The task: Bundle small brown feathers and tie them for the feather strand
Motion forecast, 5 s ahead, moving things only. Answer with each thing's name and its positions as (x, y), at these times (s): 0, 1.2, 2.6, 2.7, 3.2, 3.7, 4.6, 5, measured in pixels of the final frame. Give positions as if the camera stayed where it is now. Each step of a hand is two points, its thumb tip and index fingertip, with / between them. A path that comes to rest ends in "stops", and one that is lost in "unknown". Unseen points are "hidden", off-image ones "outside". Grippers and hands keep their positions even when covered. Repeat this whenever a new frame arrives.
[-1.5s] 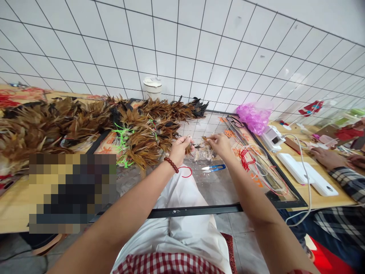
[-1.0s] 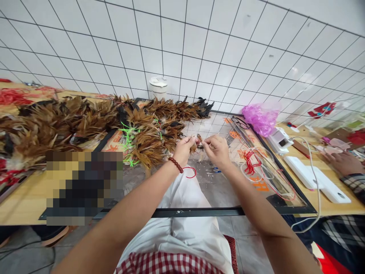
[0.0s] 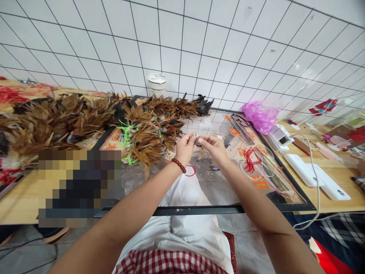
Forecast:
small brown feather bundle: (196, 141) (200, 144) (190, 143) stops
left hand: (197, 136)/(197, 138) (200, 139)/(200, 145) (191, 131)/(193, 137) stops
right hand: (199, 141)/(199, 139) (205, 140)/(203, 141) (223, 135)/(221, 135) (225, 140)/(222, 140) (221, 135)/(219, 135) (217, 137)/(213, 137) (219, 133)/(220, 136) (218, 132)/(217, 130)

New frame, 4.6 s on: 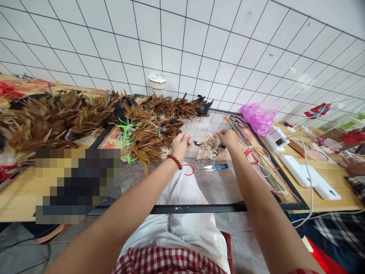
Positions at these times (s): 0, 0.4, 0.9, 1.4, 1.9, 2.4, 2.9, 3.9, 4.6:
small brown feather bundle: (188, 142) (188, 142) (187, 142) (192, 146) (195, 149) (190, 144) (194, 146) stops
short red string: (189, 170) (189, 170) (188, 170) (198, 138) (198, 142) (198, 140) (199, 144) (197, 139) (192, 138)
left hand: (189, 133)/(191, 138) (189, 133)/(191, 138) (187, 132)/(189, 137) (199, 136)/(197, 142) (203, 142)/(198, 149) (194, 137)/(194, 143) (200, 143)/(200, 149) (200, 138)/(194, 146) (201, 139)/(199, 140)
right hand: (218, 134)/(219, 136) (217, 133)/(216, 131) (191, 166)/(190, 167) (205, 141)/(203, 142) (198, 141)/(199, 141) (209, 141)/(204, 143) (208, 146)/(203, 149) (200, 140)/(200, 142) (203, 137)/(204, 137)

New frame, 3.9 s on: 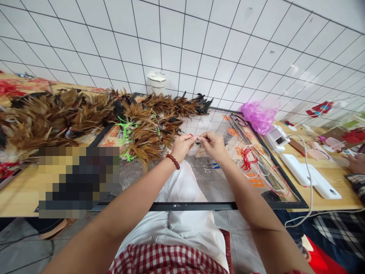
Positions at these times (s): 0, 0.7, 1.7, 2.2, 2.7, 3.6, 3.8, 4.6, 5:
left hand: (198, 137)/(193, 144) (200, 137)/(197, 139) (195, 135)/(192, 134) (200, 140)/(197, 139) (199, 141)/(196, 144) (196, 139)/(192, 138) (196, 140)/(192, 137) (195, 138)/(194, 136) (197, 138)/(196, 138)
right hand: (199, 139)/(198, 140) (201, 136)/(202, 135) (202, 134)/(201, 136) (201, 138)/(200, 141) (200, 139)/(199, 140) (194, 144)/(197, 140) (196, 142)/(196, 142) (195, 142)/(194, 144) (198, 138)/(197, 140)

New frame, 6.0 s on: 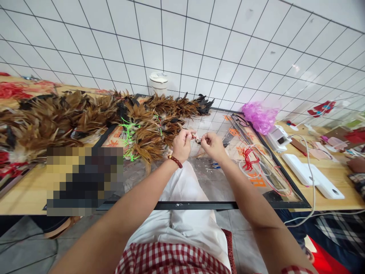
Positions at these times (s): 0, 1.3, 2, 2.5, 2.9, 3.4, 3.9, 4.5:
small brown feather bundle: (194, 138) (199, 132) (199, 135) (174, 122) hidden hidden hidden hidden
short red string: (194, 134) (199, 139) (192, 142) hidden hidden hidden hidden hidden
left hand: (193, 133)/(193, 137) (199, 140)/(201, 141) (199, 142)/(197, 144) (195, 144)/(195, 141) (193, 141)/(192, 135) (194, 140)/(194, 137) (193, 140)/(194, 137) (197, 138)/(196, 138)
right hand: (203, 141)/(202, 142) (202, 137)/(202, 138) (200, 138)/(202, 130) (173, 116)/(178, 112) (212, 128)/(212, 129) (208, 135)/(209, 138) (205, 134)/(205, 135) (199, 139)/(197, 140)

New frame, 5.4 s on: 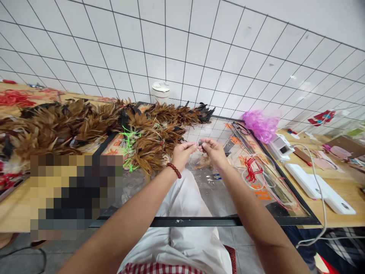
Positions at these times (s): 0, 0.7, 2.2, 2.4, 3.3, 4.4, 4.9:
dark-tipped feather tuft: (201, 145) (192, 147) (192, 150) (194, 150) stops
right hand: (201, 143)/(201, 142) (214, 143)/(212, 142) (200, 146)/(202, 150) (198, 148)/(201, 152) (196, 150)/(198, 152) (197, 146)/(197, 147) (199, 146)/(198, 145)

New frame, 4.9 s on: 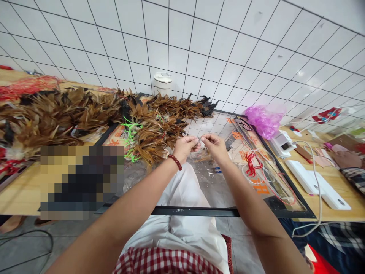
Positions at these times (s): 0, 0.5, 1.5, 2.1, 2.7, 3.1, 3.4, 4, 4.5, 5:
dark-tipped feather tuft: (198, 144) (200, 145) (193, 145) (193, 145) (192, 146) (197, 147) (199, 148) (191, 147) (195, 146) (195, 147)
right hand: (201, 139)/(200, 139) (202, 139)/(201, 140) (213, 137)/(214, 139) (215, 134)/(217, 132) (194, 154)/(192, 153) (202, 142)/(202, 141) (206, 141)/(205, 142) (205, 145)/(209, 148) (212, 133)/(212, 136) (201, 147)/(196, 147)

